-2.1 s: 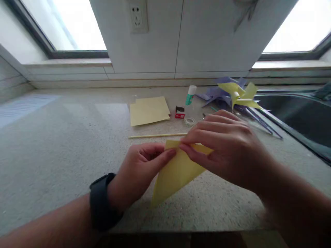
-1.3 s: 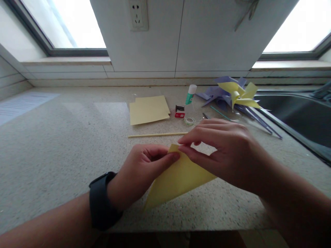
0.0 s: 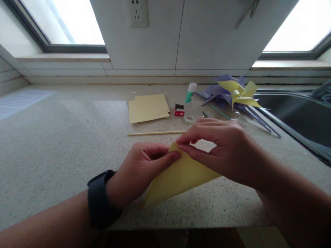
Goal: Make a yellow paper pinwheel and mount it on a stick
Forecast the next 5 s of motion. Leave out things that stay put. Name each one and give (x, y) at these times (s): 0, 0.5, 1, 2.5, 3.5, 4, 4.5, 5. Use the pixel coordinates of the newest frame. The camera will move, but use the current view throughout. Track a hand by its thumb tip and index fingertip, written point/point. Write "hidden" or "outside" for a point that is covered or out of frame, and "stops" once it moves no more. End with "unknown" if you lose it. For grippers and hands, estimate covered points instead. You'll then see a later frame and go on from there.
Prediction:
left hand: (182, 157)/(186, 157) (181, 156)/(185, 156) (182, 154)/(186, 156) (176, 149)/(173, 141) (176, 149)/(171, 142) (176, 151)/(173, 142) (175, 150)/(173, 142) (176, 149)/(171, 137)
right hand: (183, 146)/(179, 147) (182, 145)/(179, 147) (184, 145)/(179, 147) (183, 142)/(180, 141) stops

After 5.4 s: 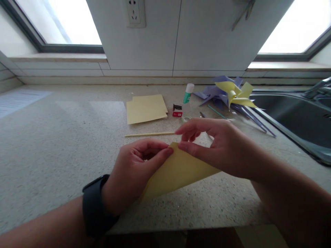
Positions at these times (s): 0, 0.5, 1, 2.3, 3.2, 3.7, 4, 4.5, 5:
yellow paper folded into a triangle: (178, 171) (181, 176) (180, 165) (186, 153) (192, 161) stops
left hand: (173, 149)/(171, 150) (178, 156)/(174, 157) (171, 146)/(170, 154) (169, 149)/(173, 158) (172, 156)/(172, 179) (173, 157)/(174, 179) (174, 157)/(172, 184) (172, 157)/(172, 179) (173, 157)/(169, 180)
right hand: (178, 145)/(177, 138) (180, 149)/(182, 153) (184, 130)/(185, 132) (181, 144)/(180, 137) (183, 148)/(184, 141) (181, 146)/(182, 142) stops

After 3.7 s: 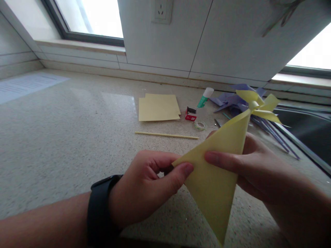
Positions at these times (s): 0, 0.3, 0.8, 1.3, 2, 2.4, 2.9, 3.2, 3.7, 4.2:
yellow paper folded into a triangle: (215, 172) (214, 173) (215, 173) (215, 173) (214, 172) (214, 170) (210, 160) (217, 168) (218, 171) (218, 173)
left hand: (193, 166)/(192, 191) (194, 167)/(190, 197) (192, 166)/(189, 190) (192, 166)/(184, 190) (192, 167)/(193, 193) (190, 162)/(184, 188) (182, 154)/(175, 179) (184, 159)/(174, 185) (183, 161)/(176, 185) (184, 162)/(179, 184)
right hand: (203, 155)/(202, 150) (204, 156)/(204, 148) (203, 155)/(202, 149) (203, 156)/(201, 150) (206, 156)/(204, 148) (205, 152)/(202, 148) (226, 119)/(221, 123) (242, 113)/(238, 119) (253, 108)/(252, 111) (257, 108)/(261, 117)

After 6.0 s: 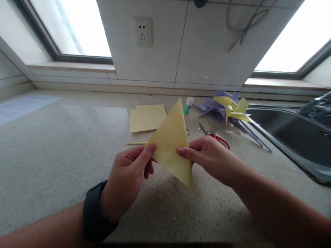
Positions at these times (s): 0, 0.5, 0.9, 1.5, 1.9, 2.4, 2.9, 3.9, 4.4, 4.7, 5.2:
yellow paper folded into a triangle: (172, 145) (165, 137) (162, 136) (160, 135) (159, 135) (158, 134) (158, 134) (173, 128) (185, 173) (183, 172) (183, 171)
left hand: (153, 145)/(154, 163) (150, 140)/(150, 154) (149, 138)/(148, 148) (148, 138)/(147, 147) (148, 137)/(147, 144) (147, 137)/(145, 143) (147, 137)/(146, 144) (159, 146)/(169, 156) (168, 180)/(179, 171) (171, 180)/(178, 169) (174, 181)/(178, 168)
right hand: (173, 151)/(175, 164) (171, 158)/(176, 169) (173, 164)/(179, 172) (174, 160)/(181, 169) (174, 161)/(183, 170) (178, 161)/(183, 170) (183, 160)/(189, 170) (187, 139)/(185, 143) (191, 156)/(189, 161) (192, 157)/(193, 160) (191, 158)/(192, 159)

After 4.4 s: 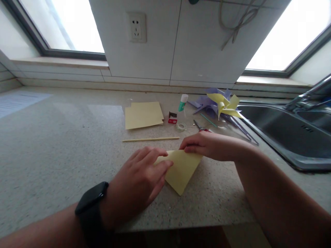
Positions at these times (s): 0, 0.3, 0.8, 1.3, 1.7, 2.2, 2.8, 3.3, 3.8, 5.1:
yellow paper folded into a triangle: (178, 166) (177, 165) (178, 164) (178, 164) (178, 163) (180, 189) (182, 186) (180, 183) (182, 183) (192, 186)
left hand: (163, 173)/(173, 164) (165, 173)/(172, 162) (168, 174)/(173, 161) (169, 173)/(174, 162) (168, 173)/(173, 163) (173, 193)/(179, 175) (175, 209)/(179, 182) (161, 203)/(154, 172) (158, 202)/(154, 171) (144, 222)/(153, 201)
right hand: (185, 150)/(183, 155) (185, 151)/(187, 154) (184, 152)/(186, 153) (184, 152)/(185, 152) (184, 152)/(185, 152) (174, 172)/(166, 168) (183, 201)/(182, 166) (196, 198)/(197, 164) (200, 195)/(206, 165) (214, 184)/(206, 167)

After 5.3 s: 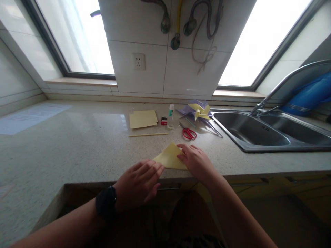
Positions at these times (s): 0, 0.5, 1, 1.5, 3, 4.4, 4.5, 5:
yellow paper folded into a triangle: (171, 159) (172, 155) (171, 158) (172, 159) (172, 159) (170, 182) (169, 182) (161, 166)
left hand: (156, 183)/(166, 169) (158, 181)/(164, 166) (157, 181)/(164, 164) (153, 181)/(161, 165) (152, 181)/(155, 165) (167, 173)/(167, 184) (166, 172)/(166, 182) (159, 160)/(161, 161)
right hand: (180, 153)/(177, 147) (172, 173)/(165, 164) (179, 183)/(172, 167) (198, 185)/(192, 170) (193, 186)/(187, 169) (181, 223)/(178, 221) (177, 215)/(173, 210) (169, 178)/(164, 180)

